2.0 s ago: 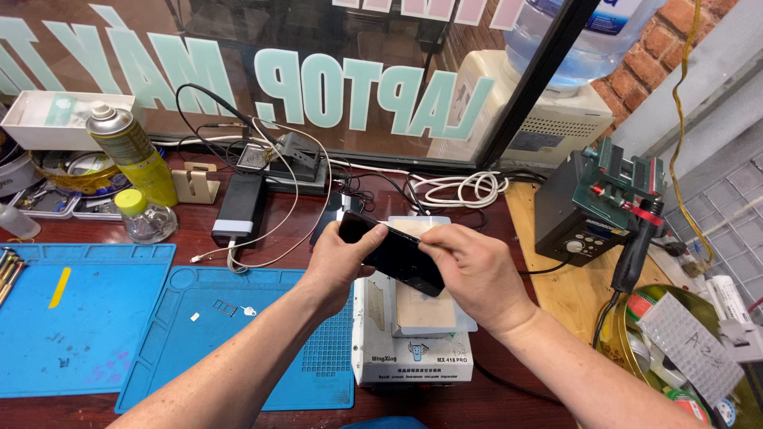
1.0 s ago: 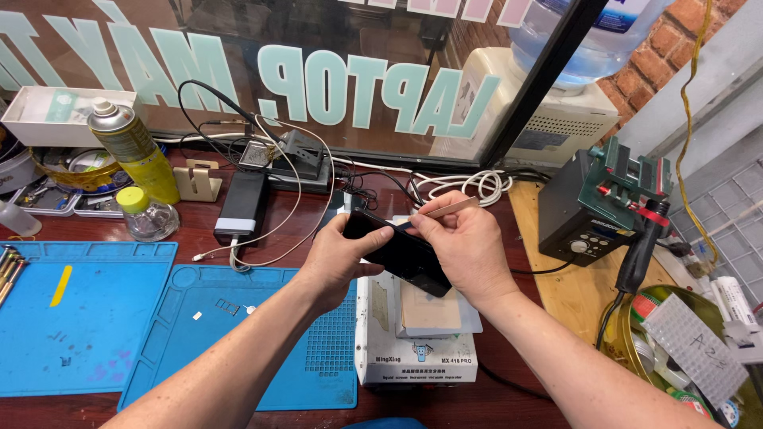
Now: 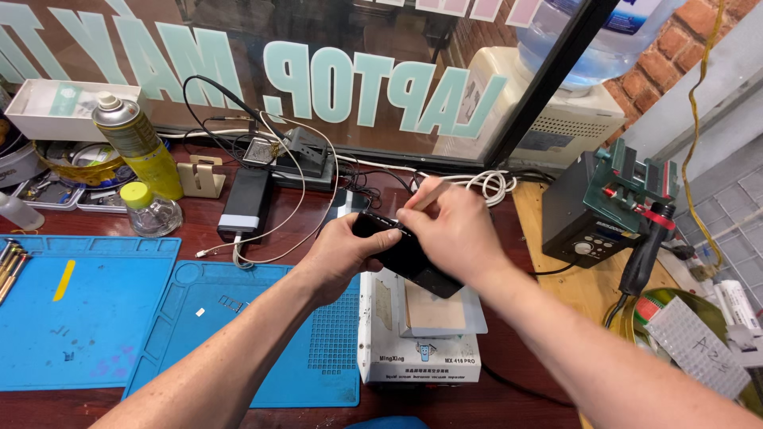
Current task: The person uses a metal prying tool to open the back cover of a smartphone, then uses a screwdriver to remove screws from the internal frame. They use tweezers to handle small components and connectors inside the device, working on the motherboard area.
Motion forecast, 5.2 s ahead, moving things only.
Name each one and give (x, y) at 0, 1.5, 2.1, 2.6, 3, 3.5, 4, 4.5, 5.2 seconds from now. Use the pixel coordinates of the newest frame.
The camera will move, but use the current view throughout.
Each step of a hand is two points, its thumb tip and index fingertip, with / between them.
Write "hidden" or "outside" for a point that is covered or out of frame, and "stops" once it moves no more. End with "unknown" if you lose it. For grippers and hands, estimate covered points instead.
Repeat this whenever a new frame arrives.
black smartphone: (408, 255) (415, 243) (386, 229) (459, 209) (458, 243) (455, 239) (432, 244) (414, 253) (449, 253)
flat metal prying tool: (424, 199) (473, 186) (425, 228) (551, 200) (553, 239) (549, 231) (521, 244) (487, 260) (525, 269)
left hand: (399, 233)/(392, 235) (417, 205)/(407, 210) (411, 197)/(394, 199) (460, 233)/(460, 156) (469, 241)/(467, 216) (477, 228)/(469, 226) (457, 236)/(442, 233) (453, 236)/(431, 237) (454, 268)/(435, 246)
right hand: (405, 212)/(409, 211) (430, 182)/(438, 183) (405, 198)/(411, 194) (512, 188)/(518, 193) (529, 228)/(529, 230) (526, 216)/(526, 219) (488, 228)/(496, 233) (467, 232)/(477, 229) (491, 256)/(495, 266)

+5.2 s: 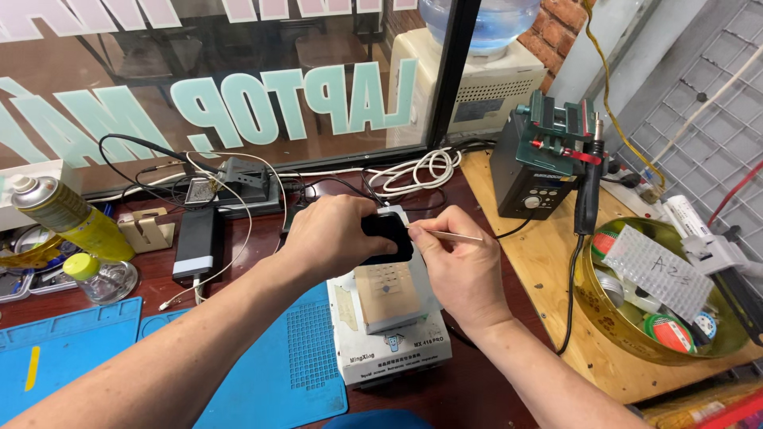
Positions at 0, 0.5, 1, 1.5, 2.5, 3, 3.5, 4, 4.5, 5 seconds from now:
black smartphone: (381, 238) (394, 220) (360, 230) (359, 237) (383, 238) (401, 256) (392, 253) (392, 251) (375, 248) (366, 249)
flat metal prying tool: (448, 235) (461, 234) (445, 188) (426, 191) (410, 227) (457, 248) (450, 236) (433, 225) (429, 229) (393, 251)
left hand: (388, 251)/(368, 235) (406, 233)/(386, 217) (376, 220)/(372, 218) (377, 222)/(371, 222) (392, 254)/(368, 238) (401, 270)/(385, 253) (395, 258)/(385, 243) (395, 258)/(385, 242) (361, 254)/(347, 235) (359, 257)/(350, 238)
right hand: (414, 231)/(421, 239) (430, 218)/(436, 220) (411, 180)/(418, 186) (389, 186)/(397, 194) (407, 227)/(411, 225) (430, 248)/(439, 255) (420, 239)/(430, 242) (404, 230)/(411, 234) (402, 234)/(410, 235) (377, 250)/(381, 241)

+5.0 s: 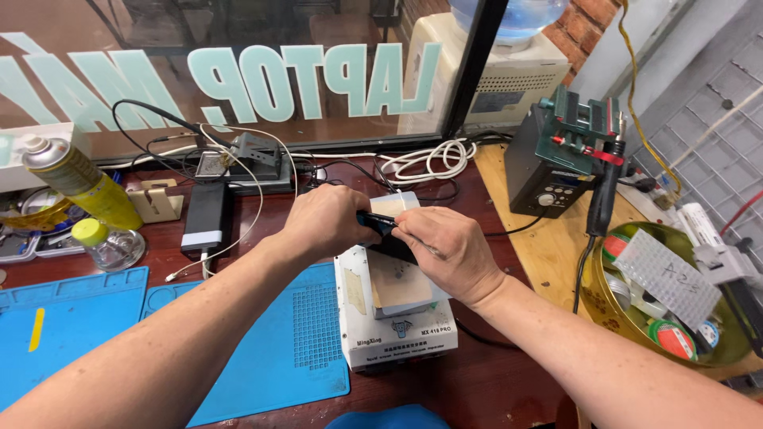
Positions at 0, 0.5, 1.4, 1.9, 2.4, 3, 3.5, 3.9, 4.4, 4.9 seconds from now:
black smartphone: (381, 234) (371, 229) (384, 231) (340, 228) (298, 273) (251, 279) (222, 288) (225, 303) (220, 301) (218, 297)
flat metal prying tool: (414, 237) (411, 220) (436, 172) (357, 190) (320, 221) (253, 220) (235, 231) (235, 235) (257, 231) (263, 232)
left hand: (374, 242)/(365, 221) (353, 215)/(350, 204) (371, 217)/(353, 210) (340, 193)/(283, 155) (295, 257)/(250, 227) (252, 295)/(233, 218) (214, 303)/(218, 228) (217, 317)/(217, 245) (214, 320)/(211, 241) (209, 328)/(214, 239)
right hand: (397, 235)/(402, 227) (391, 220)/(395, 216) (406, 181)/(409, 170) (340, 215)/(345, 215) (303, 246)/(295, 243) (248, 251)/(230, 223) (221, 260)/(218, 225) (227, 254)/(225, 239) (242, 252)/(240, 249) (247, 259)/(247, 259)

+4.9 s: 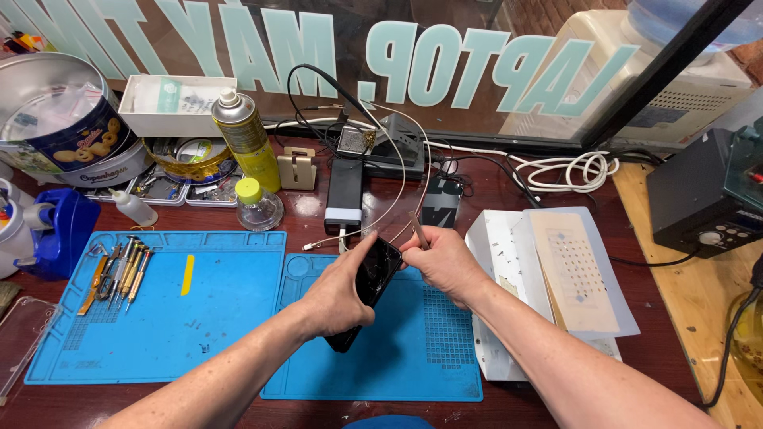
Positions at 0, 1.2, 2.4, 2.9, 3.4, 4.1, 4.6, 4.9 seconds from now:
black smartphone: (367, 288) (381, 307) (393, 311) (379, 314) (377, 315) (373, 314) (382, 322) (379, 318)
black phone back cover: hidden (386, 308) (388, 295) (358, 275) (358, 274) (345, 275) (369, 283) (365, 277)
flat metal prying tool: (418, 231) (415, 261) (437, 263) (435, 272) (437, 283) stops
left hand: (367, 319)/(372, 229) (377, 294)/(401, 286) (386, 319)/(367, 283) (327, 290)/(336, 267) (328, 288)/(332, 276) (318, 291)/(291, 274) (353, 316)/(331, 310) (344, 314)/(332, 309)
right hand: (403, 256)/(401, 256) (399, 260)/(399, 258) (437, 266)/(438, 273) (442, 285)/(444, 267) (420, 302)/(419, 284) (401, 298)/(427, 286) (399, 308)/(410, 313) (403, 292)/(419, 286)

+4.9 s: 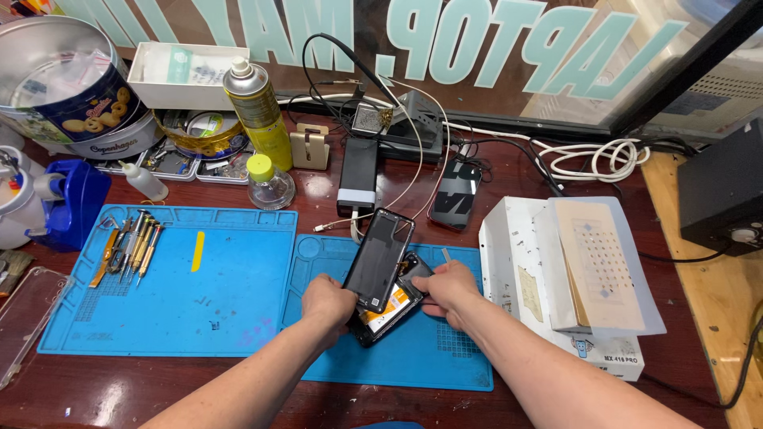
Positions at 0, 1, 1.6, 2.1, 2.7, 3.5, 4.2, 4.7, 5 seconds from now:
black smartphone: (391, 304) (599, 285) (594, 295) (594, 283) stops
black phone back cover: (378, 261) (558, 219) (547, 229) (569, 236) (584, 228) stops
bunch of precision screwdrivers: (142, 247) (142, 247) (142, 247) (142, 247) (142, 247) (156, 227) (157, 220) (144, 198) (166, 202)
left hand: (355, 298)/(343, 292) (523, 218)/(527, 201) (528, 223)/(506, 201) (554, 219)/(505, 203) (484, 190)/(476, 202) (166, 243)/(150, 240) (168, 232)/(169, 224) (172, 211)/(182, 200) (190, 220)/(195, 209)
right hand: (416, 280)/(433, 273) (653, 279)/(647, 273) (644, 299)/(650, 297) (681, 234)/(654, 228) (489, 185)/(474, 213) (232, 221)/(238, 234) (215, 214)/(224, 218) (155, 202)/(159, 184) (160, 216)/(160, 188)

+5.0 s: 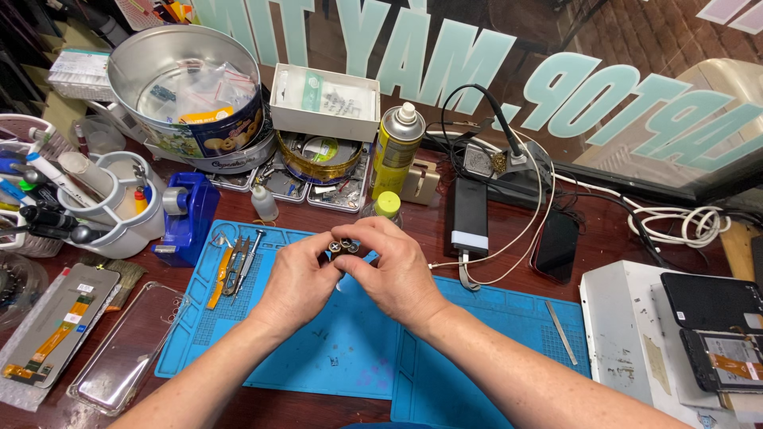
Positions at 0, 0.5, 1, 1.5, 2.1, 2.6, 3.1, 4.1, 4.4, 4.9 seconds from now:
bunch of precision screwdrivers: (341, 248) (264, 272) (273, 292) (273, 292) hidden hidden hidden hidden hidden hidden
brass precision screwdriver: hidden (269, 260) (414, 266) outside outside outside outside outside outside outside
left hand: (343, 262)/(343, 249) (272, 277)/(256, 273) (425, 243)/(420, 244) outside/(737, 308) outside outside outside stops
right hand: (341, 264)/(338, 234) (371, 280)/(371, 266) (466, 280)/(469, 245) outside outside outside outside outside stops

